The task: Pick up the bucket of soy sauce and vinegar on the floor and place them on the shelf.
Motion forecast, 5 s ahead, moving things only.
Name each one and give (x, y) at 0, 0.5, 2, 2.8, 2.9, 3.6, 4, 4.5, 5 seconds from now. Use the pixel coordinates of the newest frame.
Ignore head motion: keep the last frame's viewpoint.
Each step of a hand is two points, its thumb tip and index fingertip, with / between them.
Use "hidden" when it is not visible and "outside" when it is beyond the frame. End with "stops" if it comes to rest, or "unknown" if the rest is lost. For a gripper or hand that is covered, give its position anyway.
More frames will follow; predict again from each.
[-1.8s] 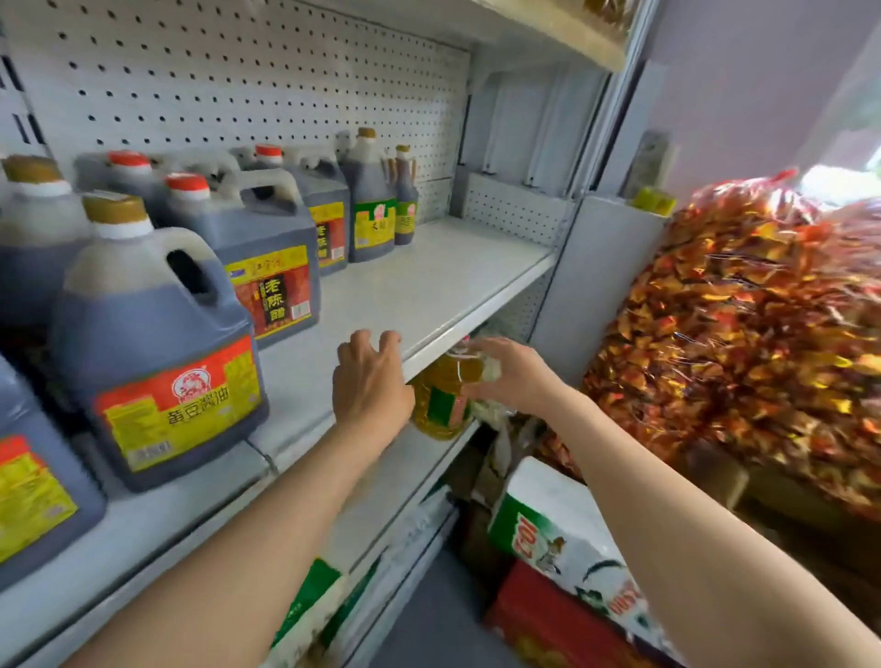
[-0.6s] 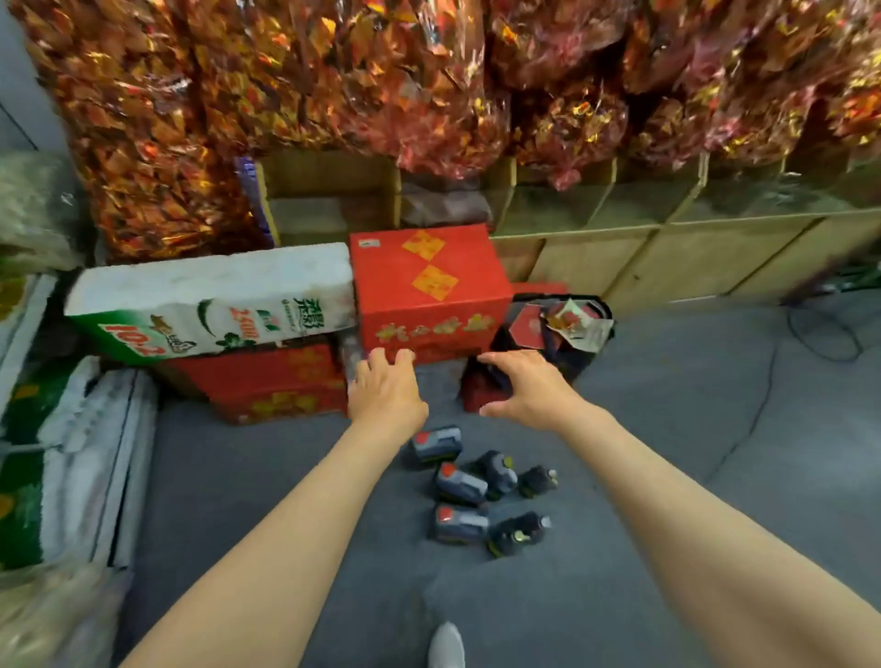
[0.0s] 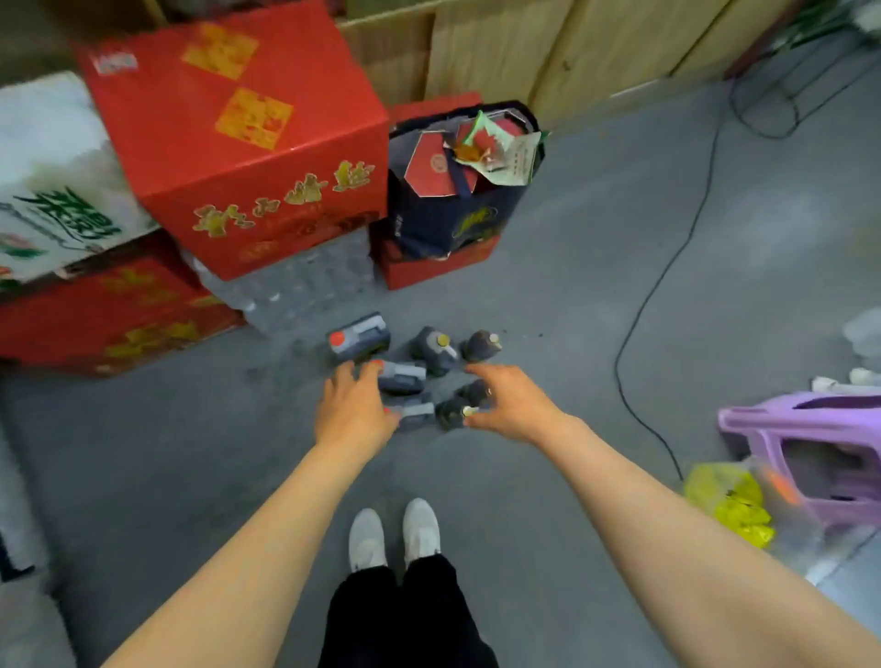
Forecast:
red-capped vinegar jug: (414, 413) (414, 413) (387, 463) (263, 499) (204, 508) hidden hidden hidden hidden
left hand: (396, 408)/(376, 365) (388, 441)/(372, 414) (369, 454)/(368, 440) (197, 490)/(201, 469) (117, 507)/(121, 483) unknown
right hand: (463, 423)/(468, 369) (433, 452)/(443, 411) (395, 484)/(410, 452) (285, 527)/(300, 465) (230, 537)/(250, 466) unknown

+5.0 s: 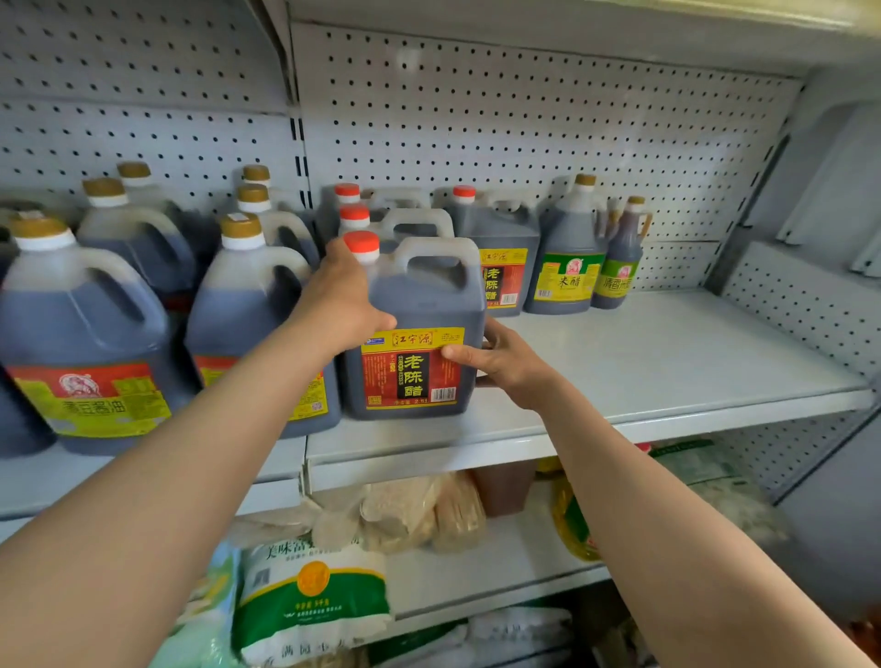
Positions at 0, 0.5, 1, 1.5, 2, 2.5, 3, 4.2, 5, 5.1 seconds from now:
left hand: (392, 320)/(347, 253) (437, 368)/(405, 278) outside unknown
right hand: (443, 348)/(447, 323) (487, 382)/(529, 352) outside unknown

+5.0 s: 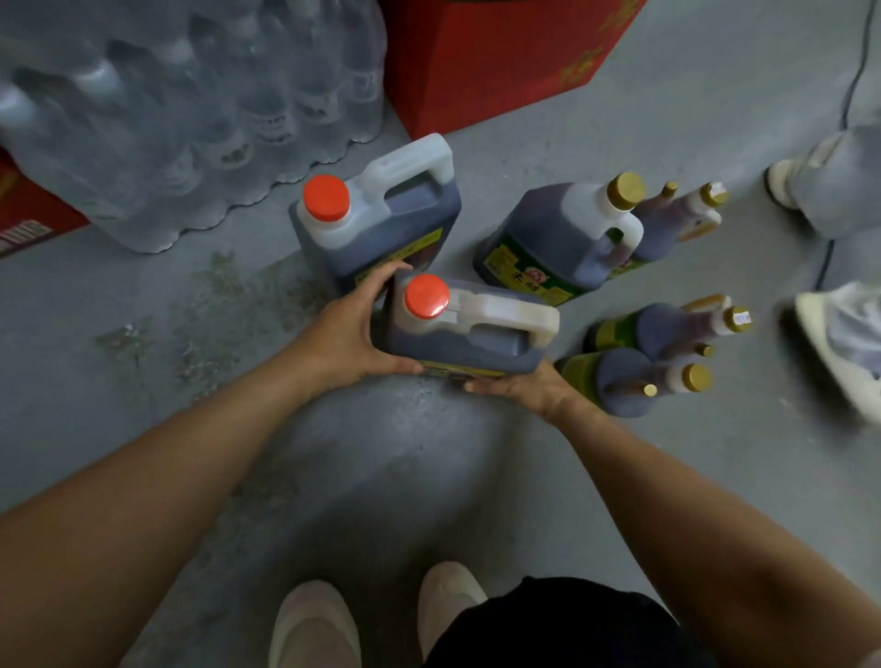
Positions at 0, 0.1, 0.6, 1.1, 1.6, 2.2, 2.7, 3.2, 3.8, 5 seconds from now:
red-capped vinegar jug: (471, 331) (472, 329) (476, 417) hidden hidden hidden hidden hidden hidden hidden
left hand: (427, 373)/(413, 270) (423, 371)/(411, 270) (433, 475)/(394, 356) unknown
right hand: (474, 389)/(487, 335) (473, 387)/(488, 330) (515, 504)/(498, 432) unknown

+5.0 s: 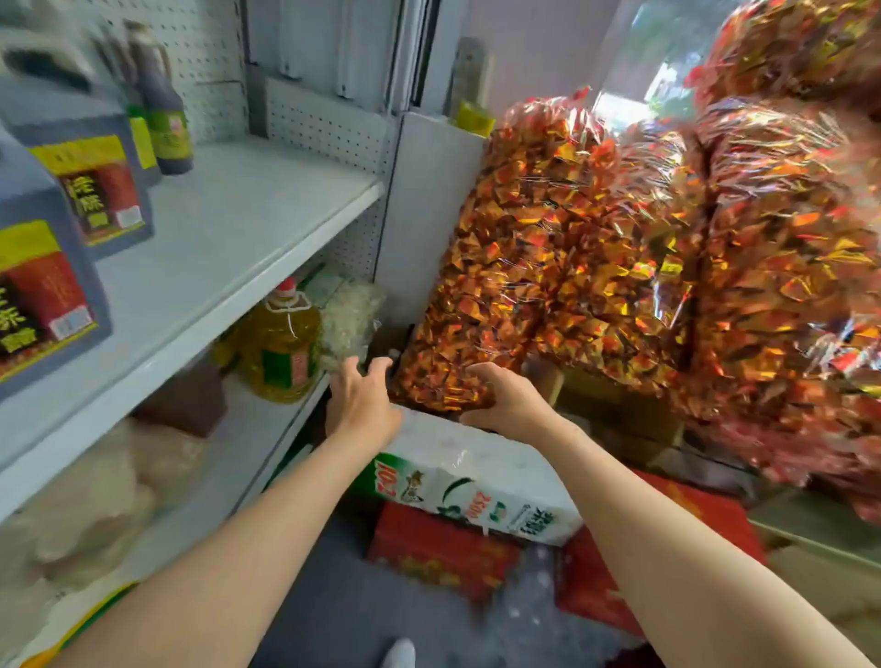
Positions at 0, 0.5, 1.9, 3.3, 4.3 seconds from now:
left hand: (396, 408)/(383, 359) (629, 615)/(617, 549) outside outside outside
right hand: (460, 419)/(470, 371) (697, 665)/(704, 590) outside outside outside

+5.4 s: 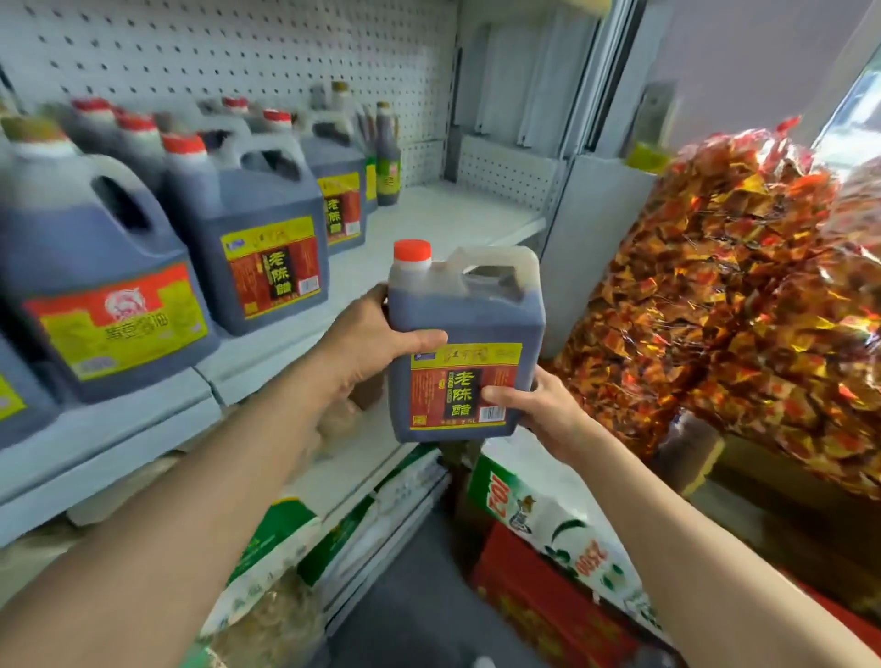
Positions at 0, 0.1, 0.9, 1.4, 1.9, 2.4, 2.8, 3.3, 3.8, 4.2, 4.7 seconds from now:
red-capped vinegar jug: (464, 344) (449, 309) (390, 200) (374, 194) (370, 197) (360, 202) (360, 202) hidden hidden hidden hidden
left hand: (443, 338)/(421, 297) (432, 302)/(404, 259) (377, 196)/(317, 153) (356, 192)/(300, 147) (381, 238)/(325, 210) (462, 322)/(438, 273) (567, 469)/(586, 411) outside outside outside outside
right hand: (484, 396)/(483, 368) (471, 356)/(469, 333) (401, 241)/(388, 234) (384, 240)/(375, 228) (389, 239)/(385, 238) (500, 322)/(509, 286) (637, 514)/(663, 445) outside outside outside outside

